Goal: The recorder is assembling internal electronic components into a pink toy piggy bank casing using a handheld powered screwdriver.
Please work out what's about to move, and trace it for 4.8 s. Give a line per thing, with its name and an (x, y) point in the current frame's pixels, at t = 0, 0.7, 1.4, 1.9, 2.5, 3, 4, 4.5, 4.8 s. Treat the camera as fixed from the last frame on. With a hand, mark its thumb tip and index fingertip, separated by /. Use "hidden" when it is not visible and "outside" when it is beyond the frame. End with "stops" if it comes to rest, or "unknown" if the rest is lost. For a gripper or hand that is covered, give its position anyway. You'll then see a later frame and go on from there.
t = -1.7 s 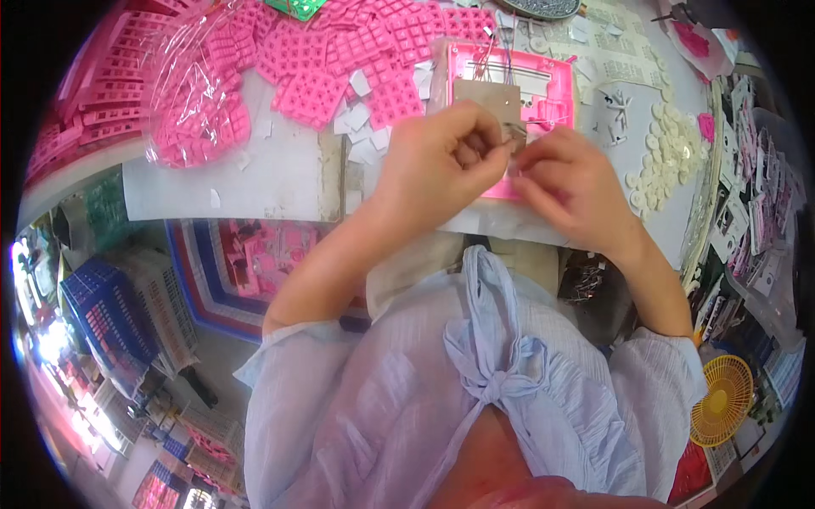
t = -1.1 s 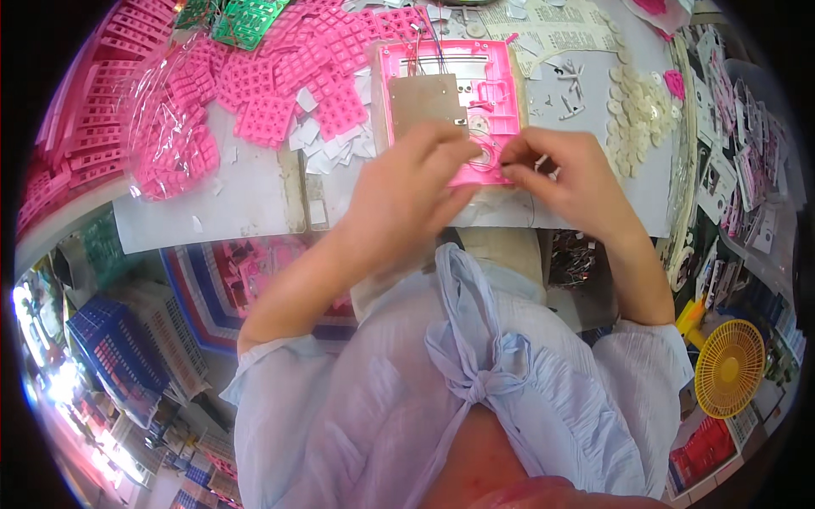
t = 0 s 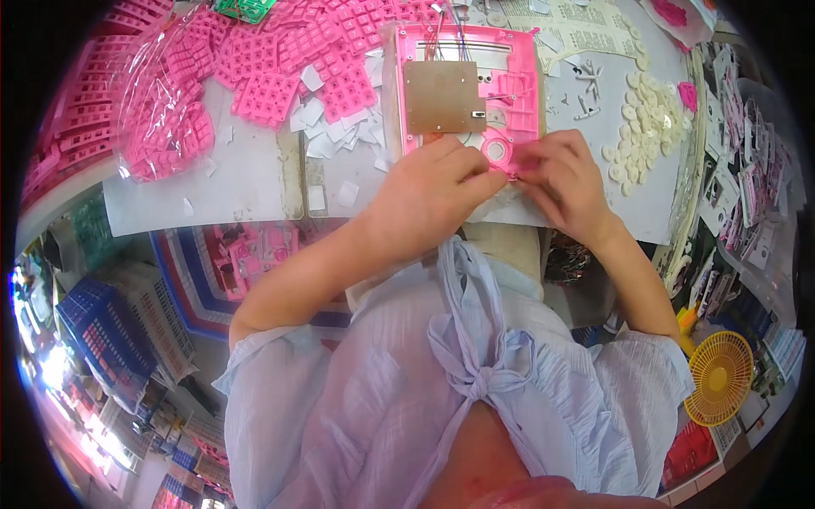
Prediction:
left hand: (476, 193)/(498, 179) (479, 198)/(508, 177) (395, 8)/(376, 3) (437, 27)/(420, 16) (444, 59)/(445, 45) (461, 61)/(457, 56) (469, 66)/(464, 59) (466, 66)/(464, 52) (465, 59)/(466, 51)
right hand: (521, 183)/(528, 173) (482, 45)/(493, 40) (464, 114)/(441, 91) (467, 119)/(438, 96) (495, 57)/(493, 44) (505, 113)/(500, 100) (514, 80)/(505, 72) (491, 79)/(501, 70) (509, 102)/(499, 87)

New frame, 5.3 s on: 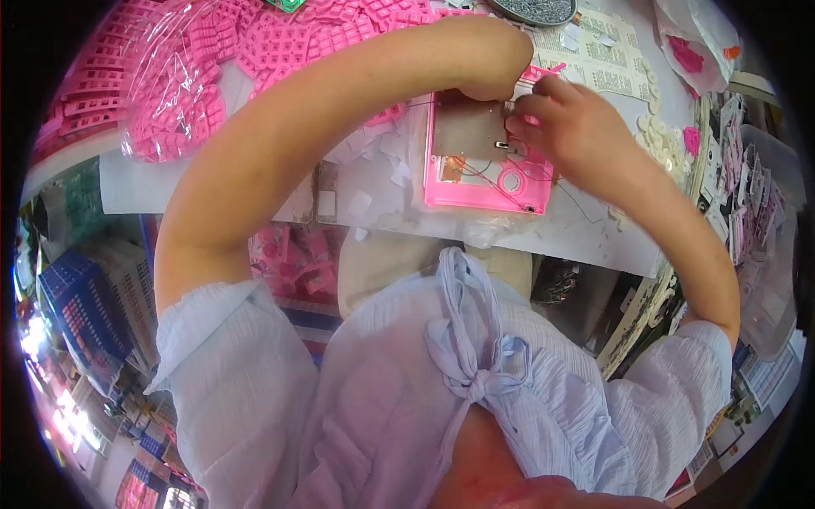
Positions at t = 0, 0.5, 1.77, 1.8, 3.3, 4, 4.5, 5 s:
black plastic feeder mechanism: hidden hidden hidden hidden hidden (635, 111) (484, 122) (468, 106)
left hand: (494, 87)/(493, 79) (489, 95)/(485, 88) (486, 79)/(488, 71) (487, 80)/(490, 72) (455, 105)/(456, 100) (460, 84)/(460, 73) (454, 83)/(453, 72) (444, 78)/(445, 68)
right hand: (533, 140)/(516, 123) (516, 132)/(510, 100) (515, 92)/(513, 71) (515, 96)/(513, 69) outside (658, 119)/(693, 88) (515, 151)/(512, 96) (510, 97)/(509, 64)

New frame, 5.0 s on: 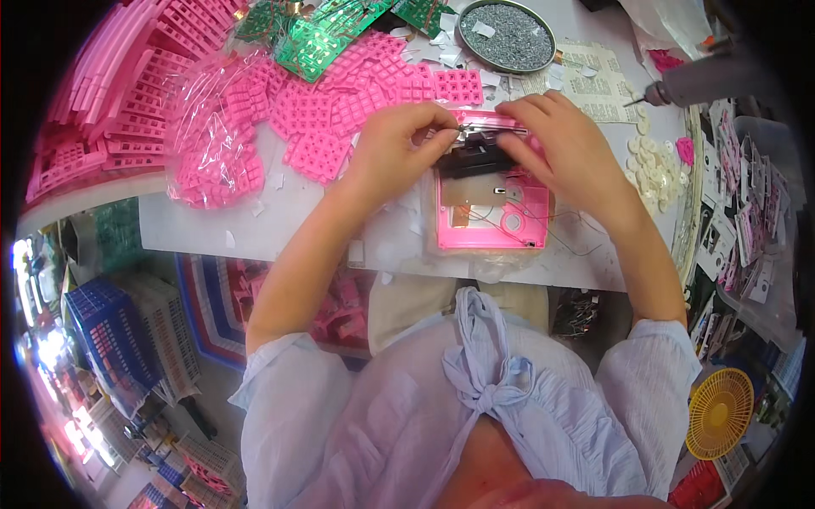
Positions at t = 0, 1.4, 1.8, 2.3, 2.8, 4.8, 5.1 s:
black plastic feeder mechanism: (478, 155) (472, 174) (465, 170) (484, 181) (480, 175) (489, 180) (491, 181)
gray powered screwdriver: (707, 79) (707, 79) (707, 79) (662, 41) (619, 14) (599, 210) (601, 143)
left hand: (450, 136)/(450, 126) (470, 146)/(465, 137) (470, 149)/(466, 144) (467, 152)/(466, 143) (517, 43)/(511, 42) (474, 199)/(471, 157) (473, 202)/(468, 167)
right hand: (505, 147)/(502, 117) (505, 183)/(487, 155) (504, 189)/(494, 163) (522, 183)/(509, 146) outside (488, 206)/(497, 153) (505, 178)/(484, 102)

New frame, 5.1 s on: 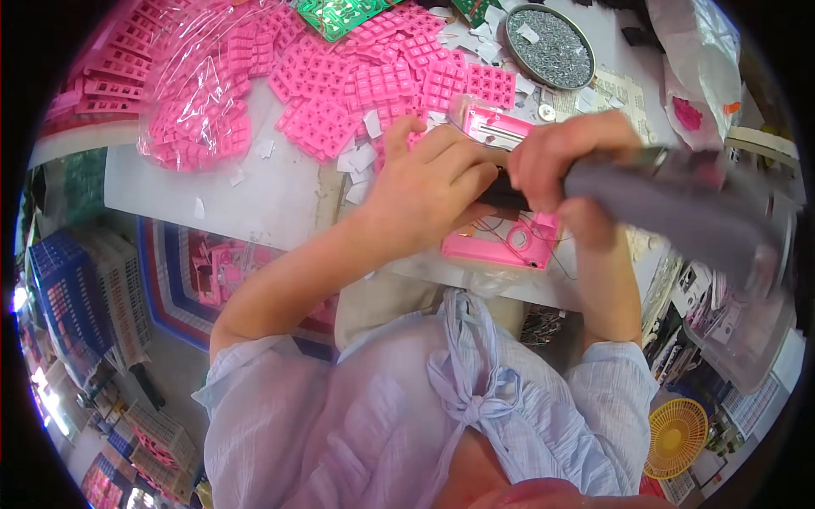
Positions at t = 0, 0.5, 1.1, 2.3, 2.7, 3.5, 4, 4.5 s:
black plastic feeder mechanism: (497, 188) (507, 179) (518, 134) (518, 136) (518, 136) (518, 136) (535, 143) (446, 107)
gray powered screwdriver: (669, 210) (738, 155) (738, 155) (738, 155) (729, 96) (746, 275) (725, 156) hidden
left hand: (481, 210)/(488, 174) (483, 200)/(491, 160) (491, 184)/(497, 134) (558, 59)/(546, 53) (549, 51)/(539, 40) (535, 193)/(542, 178) (519, 158)/(532, 141) (433, 138)/(463, 95)
right hand: (567, 215)/(557, 123) (551, 186)/(592, 120) (548, 124)/(567, 111) (714, 224)/(716, 188) (697, 69)/(692, 19) (692, 252)/(706, 186) (591, 100)/(604, 95) (685, 138)/(685, 114)

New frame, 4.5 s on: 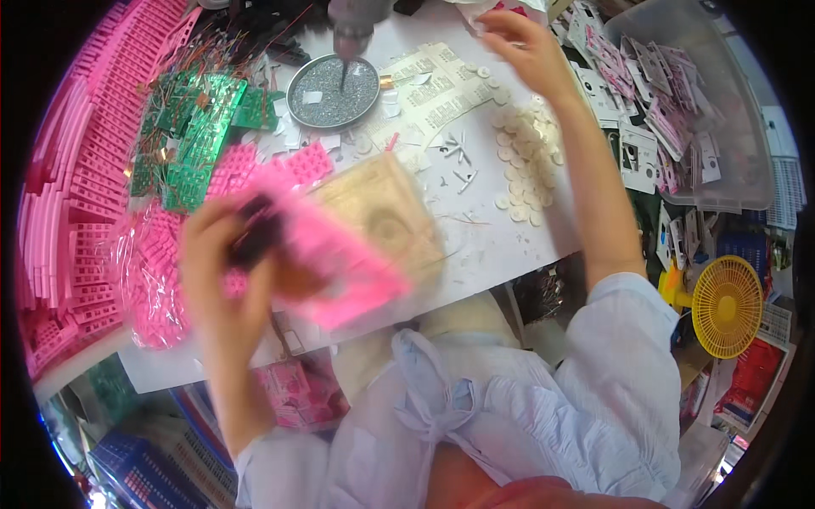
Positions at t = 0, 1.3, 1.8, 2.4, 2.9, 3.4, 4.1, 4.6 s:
empty pink casing panel: hidden hidden hidden hidden (362, 225) (321, 209) (274, 180) (326, 202)
Hello Kitty printed faceplate: hidden hidden hidden hidden hidden (638, 135) (320, 243) (299, 257)
left hand: (263, 255)/(247, 224) (341, 291)/(346, 245) unknown
right hand: (493, 47)/(477, 27) (400, 215)/(394, 204) (459, 197)/(451, 187) (379, 286)/(347, 232) (521, 171)/(503, 144) (657, 146)/(654, 122) (357, 227)/(332, 175) (364, 257)/(342, 205)

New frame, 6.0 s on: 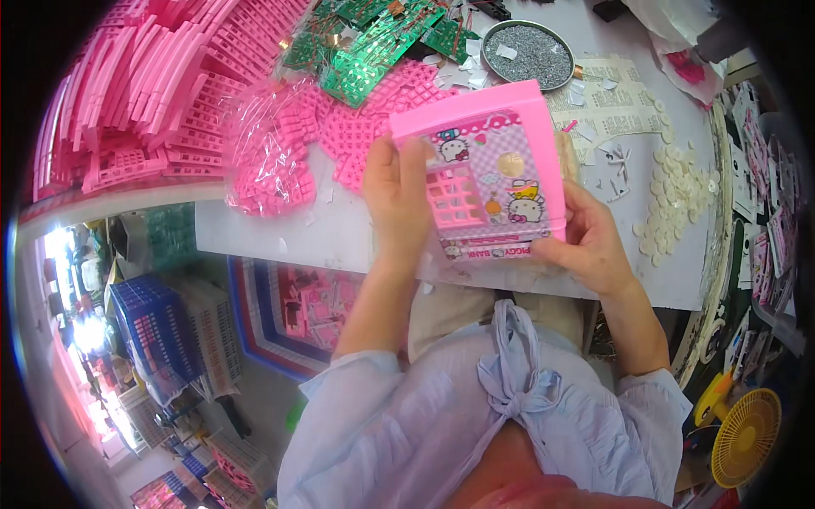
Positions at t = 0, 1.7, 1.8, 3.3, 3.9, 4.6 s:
empty pink casing panel: (481, 172) (522, 191) stops
left hand: (408, 139)/(420, 137) (513, 241)/(526, 209) (517, 246)/(531, 212) (516, 234)/(524, 211) (517, 180)/(517, 161) (529, 54)/(514, 57)
right hand: (535, 246)/(527, 180) (561, 223)/(554, 177) (562, 224)/(556, 179) (552, 195)/(549, 184) (572, 177)/(581, 153) outside

